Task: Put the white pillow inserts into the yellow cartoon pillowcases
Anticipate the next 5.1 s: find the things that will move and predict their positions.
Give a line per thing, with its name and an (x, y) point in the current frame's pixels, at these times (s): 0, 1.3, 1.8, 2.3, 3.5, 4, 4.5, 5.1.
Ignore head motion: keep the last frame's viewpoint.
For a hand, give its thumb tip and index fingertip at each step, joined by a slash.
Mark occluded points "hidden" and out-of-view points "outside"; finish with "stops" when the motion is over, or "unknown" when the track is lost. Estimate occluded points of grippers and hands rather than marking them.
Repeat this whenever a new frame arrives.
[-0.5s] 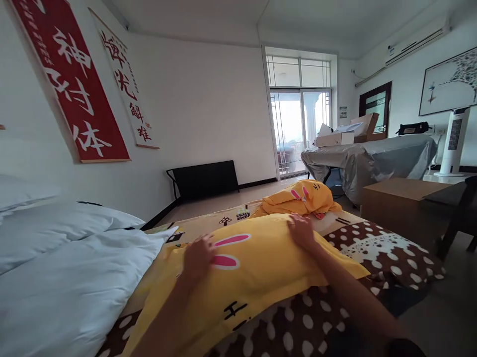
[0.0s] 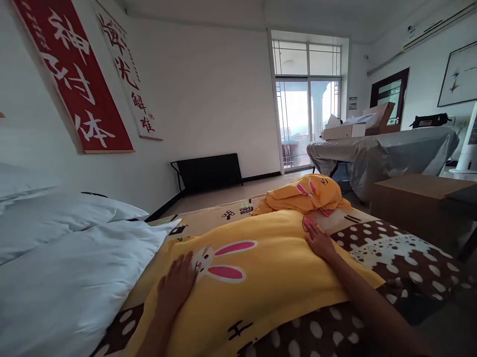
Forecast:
stuffed yellow bunny pillow: (253, 273) (247, 277) (249, 276) (244, 271) (251, 255) (255, 260) (251, 266) (250, 264)
left hand: (194, 270)/(191, 256) (152, 302)/(156, 288) (211, 272)/(215, 258) (152, 298)/(154, 276) (177, 241)/(177, 237) (235, 241)/(236, 231) (179, 289)/(180, 268) (180, 285)/(180, 267)
right hand: (307, 239)/(306, 226) (336, 254)/(332, 243) (281, 250)/(276, 237) (334, 244)/(327, 234) (306, 216)/(303, 218) (271, 233)/(269, 224) (309, 241)/(307, 231) (309, 239)/(307, 230)

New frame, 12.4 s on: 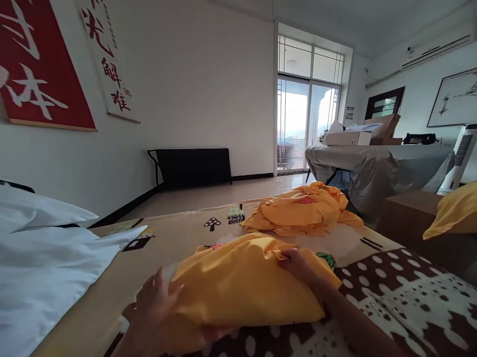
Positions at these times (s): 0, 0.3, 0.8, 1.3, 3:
empty yellow cartoon pillowcase: (246, 283) (247, 288) (248, 293) (238, 291) (216, 317)
left hand: (185, 275)/(174, 266) (233, 310)/(266, 283) (231, 324)/(228, 337) (181, 285)/(191, 273) outside/(62, 184)
right hand: (279, 260)/(278, 267) (262, 313)/(240, 314) (280, 323)/(262, 309) (300, 252)/(288, 252) (396, 163)/(382, 162)

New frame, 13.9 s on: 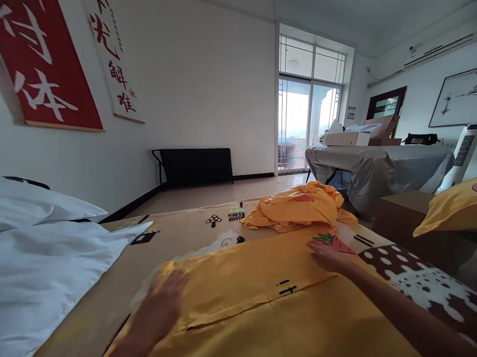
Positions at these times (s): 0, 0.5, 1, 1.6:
empty yellow cartoon pillowcase: hidden (265, 290) (267, 295) (268, 307)

